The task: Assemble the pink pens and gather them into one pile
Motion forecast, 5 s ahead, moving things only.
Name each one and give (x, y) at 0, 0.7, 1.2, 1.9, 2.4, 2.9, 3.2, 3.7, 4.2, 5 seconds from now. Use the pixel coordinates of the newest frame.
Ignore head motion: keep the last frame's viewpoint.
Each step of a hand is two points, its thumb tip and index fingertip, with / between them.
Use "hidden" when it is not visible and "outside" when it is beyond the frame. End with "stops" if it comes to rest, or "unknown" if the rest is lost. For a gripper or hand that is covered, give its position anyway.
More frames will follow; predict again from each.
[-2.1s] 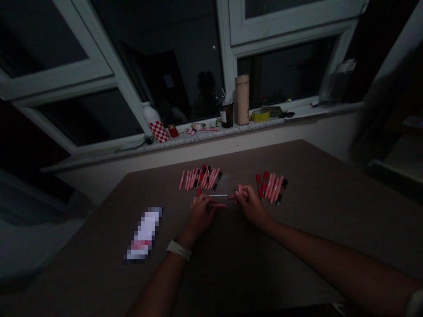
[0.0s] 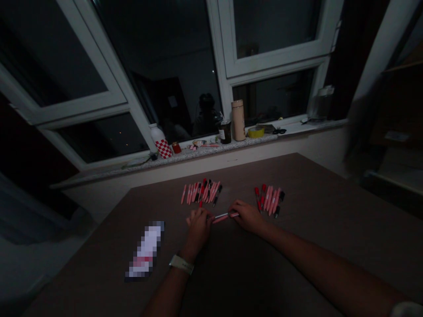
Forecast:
white pen refill: (220, 216) (219, 213) (217, 210) (219, 210) (205, 201) (209, 208) (211, 210) stops
left hand: (212, 217)/(211, 218) (212, 216)/(212, 216) (210, 213)/(210, 212) (211, 214)/(215, 211) (212, 208)/(209, 205) (218, 209)/(214, 208) (221, 211)/(214, 211) (220, 210)/(213, 212) (222, 211)/(214, 213) (223, 212)/(219, 213)

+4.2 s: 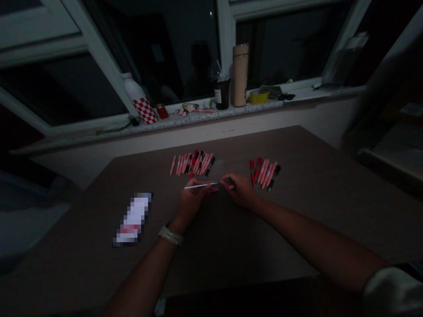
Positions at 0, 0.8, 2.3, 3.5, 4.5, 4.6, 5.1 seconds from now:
white pen refill: (202, 186) (201, 185) (213, 183) (211, 182) (215, 176) stops
pink pen barrel: (213, 191) (213, 191) (213, 191) (207, 189) (199, 179) stops
left hand: (212, 185)/(203, 187) (213, 186)/(208, 186) (203, 185)/(206, 182) (210, 187)/(201, 175) (199, 179)/(199, 178) stops

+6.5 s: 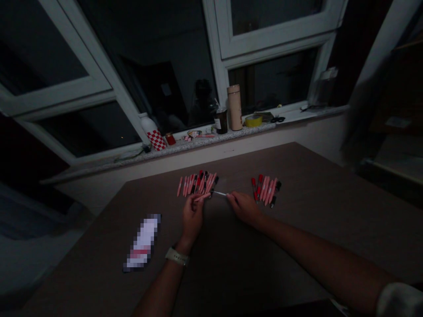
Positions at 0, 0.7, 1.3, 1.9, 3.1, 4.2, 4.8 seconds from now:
pink pen barrel: (202, 197) (203, 198) (207, 199) (213, 207) stops
pink pen tip section: (230, 195) (228, 198) (228, 200) (225, 207) stops
left hand: (202, 199)/(201, 197) (202, 198)/(201, 197) (206, 200)/(206, 198) (216, 206)/(216, 208) stops
right hand: (228, 197)/(231, 203) (228, 198)/(231, 204) (226, 201)/(228, 204) (223, 210)/(223, 208) (224, 208)/(222, 208) (224, 210)/(225, 207) (226, 207)/(228, 213)

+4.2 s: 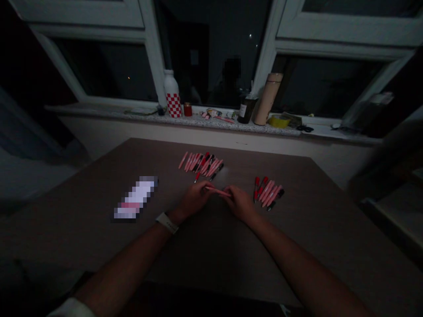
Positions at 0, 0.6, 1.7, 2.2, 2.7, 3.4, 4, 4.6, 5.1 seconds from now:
pink pen barrel: (213, 189) (213, 189) (231, 192) (230, 197) (221, 182) (219, 173) stops
pink pen tip section: (226, 194) (225, 194) (243, 184) (240, 186) (227, 173) (224, 166) stops
left hand: (216, 190)/(215, 190) (215, 190)/(214, 190) (211, 186)/(210, 193) (211, 189)/(210, 196) (210, 192)/(209, 199) (210, 195)/(207, 201) (211, 195)/(207, 202) (212, 195)/(209, 199) (213, 197)/(211, 200)
right hand: (221, 196)/(223, 193) (224, 193)/(224, 200) (244, 181)/(247, 177) (239, 185)/(241, 178) (223, 169)/(228, 167) (235, 172)/(239, 171) (252, 190)/(258, 184) (250, 189)/(251, 182) (248, 191)/(249, 178)

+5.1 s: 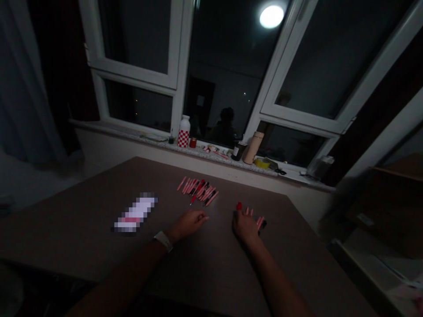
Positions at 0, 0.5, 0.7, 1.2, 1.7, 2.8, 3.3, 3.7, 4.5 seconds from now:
red pen with clear barrel: hidden (233, 209) (223, 203) (215, 215) (213, 219) (214, 213) stops
red pen grip tip: hidden hidden (229, 209) (221, 214) (219, 219) (222, 214) (224, 215) (222, 215) (219, 214)
left hand: (209, 218)/(205, 221) (209, 215)/(208, 213) (210, 218)/(209, 215) (215, 232)/(214, 230) (215, 234)/(210, 233) (213, 227)/(209, 227) (213, 223)/(208, 224) (210, 220)/(207, 220) (209, 219)/(205, 220)
right hand: (237, 217)/(238, 206) (235, 219)/(236, 209) (230, 213)/(229, 209) (222, 215)/(222, 213) (222, 214)/(222, 223) (220, 215)/(219, 213) (228, 208)/(225, 223) (225, 208)/(221, 219) (222, 211)/(219, 216)

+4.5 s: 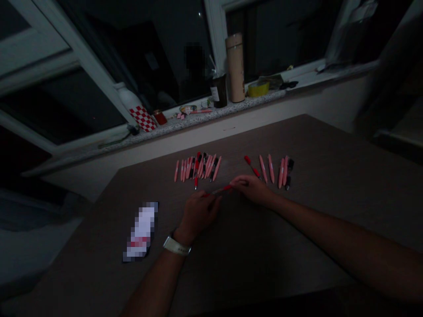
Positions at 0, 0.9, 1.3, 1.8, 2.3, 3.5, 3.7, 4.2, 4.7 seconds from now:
red pen grip tip: (229, 188) (232, 183) (238, 178) (242, 175) hidden (239, 181) (240, 181) (239, 182) (236, 183)
left hand: (219, 200)/(217, 201) (216, 197)/(213, 202) (213, 195)/(209, 202) (212, 195)/(209, 201) (211, 194)/(208, 200) (214, 196)/(212, 201) (213, 196)/(212, 200) (214, 196)/(212, 202) (215, 198)/(214, 204)
right hand: (230, 184)/(230, 189) (231, 186)/(232, 184) (238, 176)/(239, 176) (244, 173)/(244, 174) unknown

